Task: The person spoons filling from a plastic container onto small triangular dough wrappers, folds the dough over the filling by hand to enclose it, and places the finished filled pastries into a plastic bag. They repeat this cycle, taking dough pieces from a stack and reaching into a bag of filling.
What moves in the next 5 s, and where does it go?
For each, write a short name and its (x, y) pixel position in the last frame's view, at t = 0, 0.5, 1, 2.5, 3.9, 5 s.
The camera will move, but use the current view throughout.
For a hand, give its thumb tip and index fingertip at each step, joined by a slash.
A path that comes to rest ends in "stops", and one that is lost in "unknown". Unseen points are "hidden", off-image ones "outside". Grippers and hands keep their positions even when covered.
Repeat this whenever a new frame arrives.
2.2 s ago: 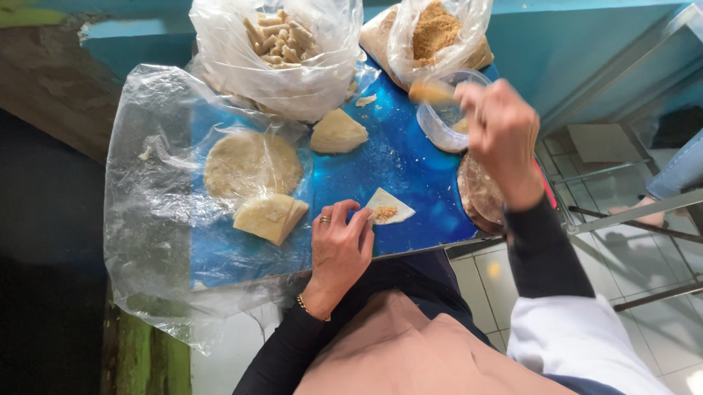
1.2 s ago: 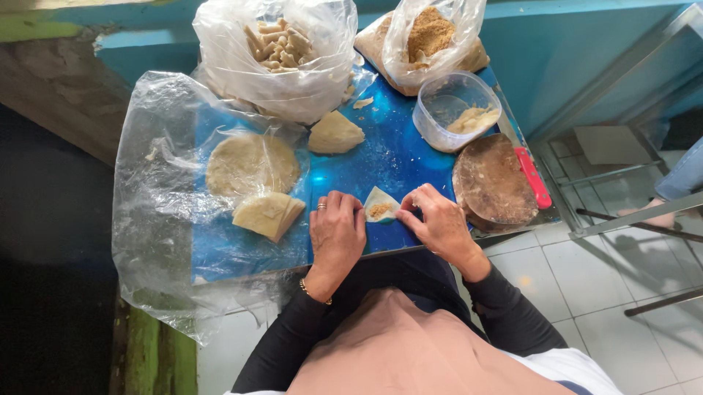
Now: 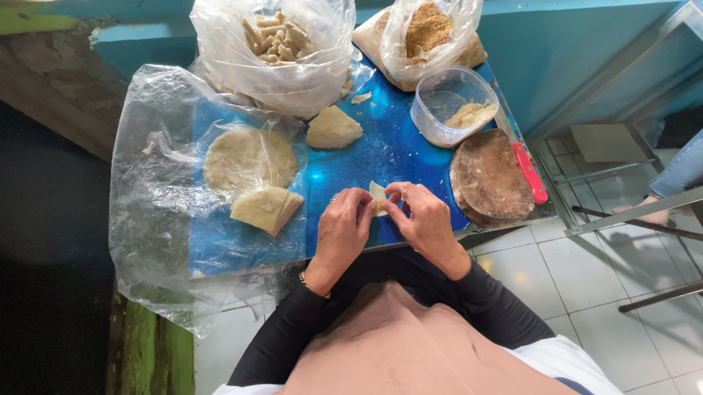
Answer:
triangular dough wrapper: (379, 201) (376, 198) (376, 195) (373, 184) hidden hidden
triangular dough wrapper: hidden hidden hidden hidden (341, 117) (366, 97)
left hand: (372, 204)/(367, 200) (367, 212)/(371, 208) (369, 197)/(363, 192) (370, 186)/(369, 182) (375, 167)/(368, 176) (334, 160)/(333, 133)
right hand: (384, 205)/(389, 191) (384, 220)/(377, 202) (379, 199)/(381, 192) (379, 188)/(380, 183) (343, 118)/(344, 110) (370, 93)/(365, 94)

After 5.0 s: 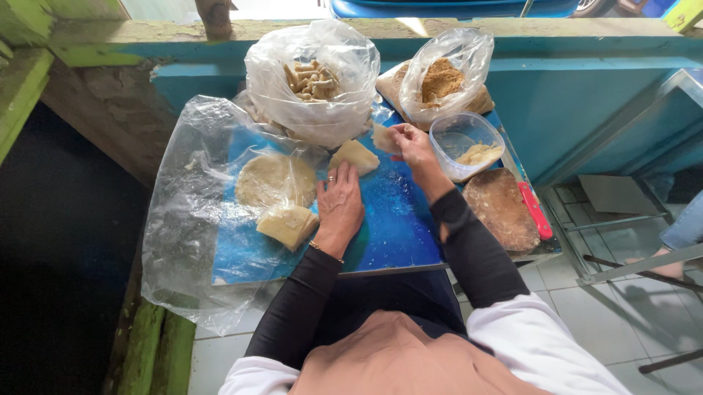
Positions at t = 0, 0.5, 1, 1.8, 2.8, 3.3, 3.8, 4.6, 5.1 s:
small plastic spoon: hidden hidden hidden hidden hidden hidden hidden (460, 93) (422, 196)
triangular dough wrapper: (386, 138) (396, 217) stops
left hand: (352, 192)/(354, 168) (359, 212)/(368, 195) (372, 223)/(376, 216) (372, 234)/(378, 222) (375, 233)/(378, 226) (380, 233)/(384, 218) (388, 230)/(383, 219) (386, 233)/(381, 229) (374, 223)/(378, 209)
right hand: (389, 135)/(385, 136) (556, 162)/(541, 166) unknown

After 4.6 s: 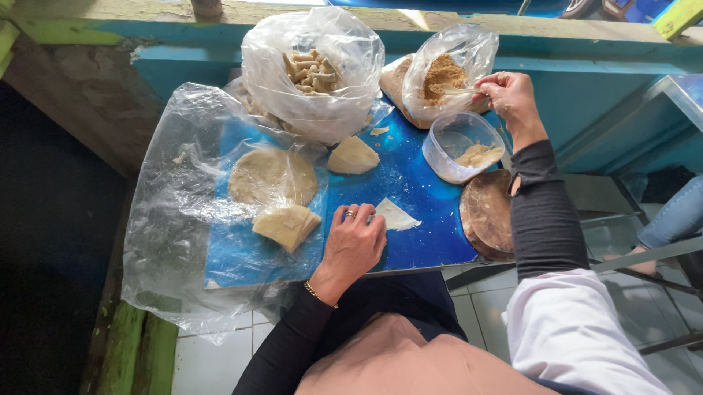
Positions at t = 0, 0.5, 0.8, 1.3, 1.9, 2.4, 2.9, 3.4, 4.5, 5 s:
small plastic spoon: (457, 91) (418, 195) (407, 210) (403, 210) (464, 94) hidden hidden hidden hidden hidden
left hand: (382, 232)/(377, 227) (370, 222)/(374, 207) (374, 230)/(384, 212) (377, 236)/(388, 217) (371, 222)/(366, 220) (374, 221)/(367, 217) (365, 218)/(360, 213) (366, 215)/(362, 213) (376, 222)/(376, 215) (377, 224)/(376, 217)
right hand: (481, 85)/(475, 85) (448, 189)/(441, 185) (439, 214)/(428, 206) (441, 213)/(427, 206) (497, 92)/(488, 92) (436, 108)/(440, 97) (400, 224)/(408, 218) (398, 220)/(404, 215) (393, 215)/(395, 205) (395, 219)/(399, 204)

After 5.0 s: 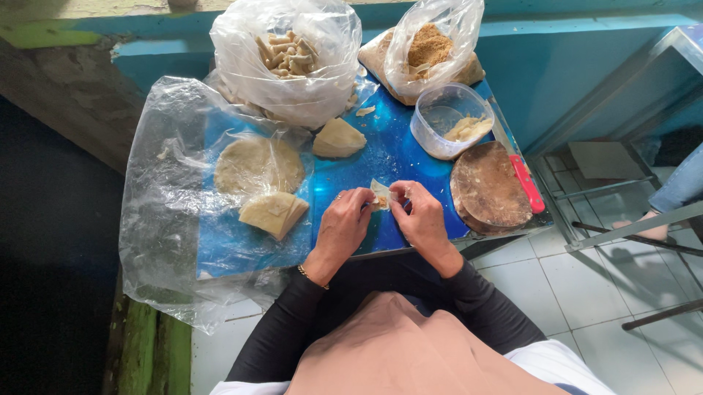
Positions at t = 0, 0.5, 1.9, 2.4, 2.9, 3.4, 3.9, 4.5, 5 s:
triangular dough wrapper: (381, 196) (377, 193) (377, 188) (375, 186) (377, 181) (377, 171) hidden hidden hidden
triangular dough wrapper: hidden hidden hidden hidden hidden hidden hidden (356, 123) (372, 198)
left hand: (371, 207)/(370, 199) (371, 208)/(373, 204) (367, 188)/(367, 187) (373, 193)/(368, 187) (368, 188)/(367, 183) (370, 170)/(365, 173) (373, 179)/(367, 186) (368, 174)/(362, 181) (360, 180)/(367, 167)
right hand: (390, 200)/(392, 185) (387, 214)/(381, 199) (377, 189)/(378, 184) (376, 187)/(379, 184) (383, 184)/(380, 178) (378, 183)/(374, 161) (338, 35)/(337, 18) (372, 114)/(370, 116) (392, 208)/(388, 203)

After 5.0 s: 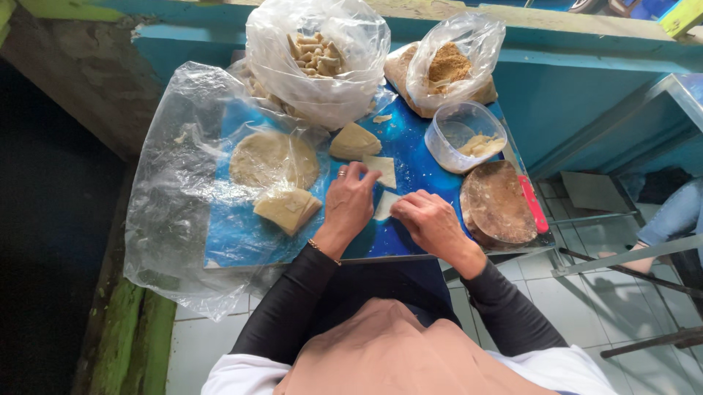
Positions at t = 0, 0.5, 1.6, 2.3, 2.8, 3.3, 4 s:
triangular dough wrapper: (388, 205) (403, 212) stops
triangular dough wrapper: (380, 171) (381, 172) (358, 139) hidden hidden hidden hidden
left hand: (369, 187)/(377, 175) (363, 177)/(368, 167) (339, 147)/(346, 127) (383, 225)/(387, 219) (385, 226)/(388, 220) (387, 235)/(392, 228) (384, 235)/(389, 226)
right hand: (398, 217)/(394, 212) (461, 170)/(467, 151) (482, 157)/(481, 146) (422, 204)/(396, 191) (434, 202)/(412, 194) (448, 86)/(455, 85) (492, 72)/(489, 76)

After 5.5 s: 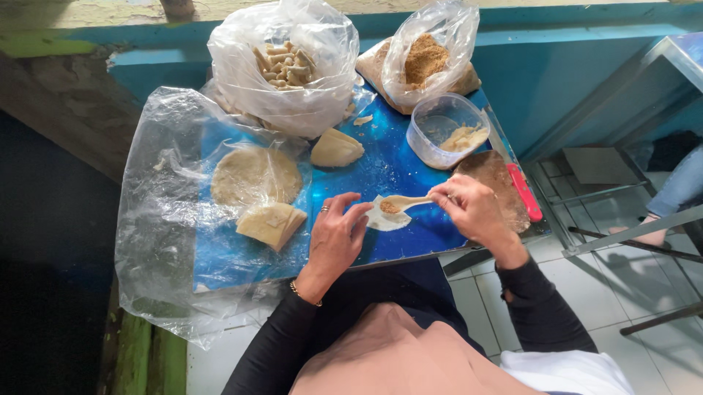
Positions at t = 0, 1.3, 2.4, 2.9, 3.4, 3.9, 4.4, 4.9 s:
left hand: (365, 221)/(370, 207) (359, 218)/(363, 208) (372, 218)/(366, 215) (368, 216)/(364, 213) (381, 229)/(378, 221) (377, 212)/(374, 211) (374, 202)/(369, 196) (373, 203)/(372, 203)
right hand: (435, 195)/(435, 193) (439, 216)/(423, 209) (415, 205)/(419, 201) (401, 218)/(407, 213) (393, 235)/(393, 214) (385, 214)/(388, 208) (387, 219)/(385, 212) (385, 211)/(387, 202)

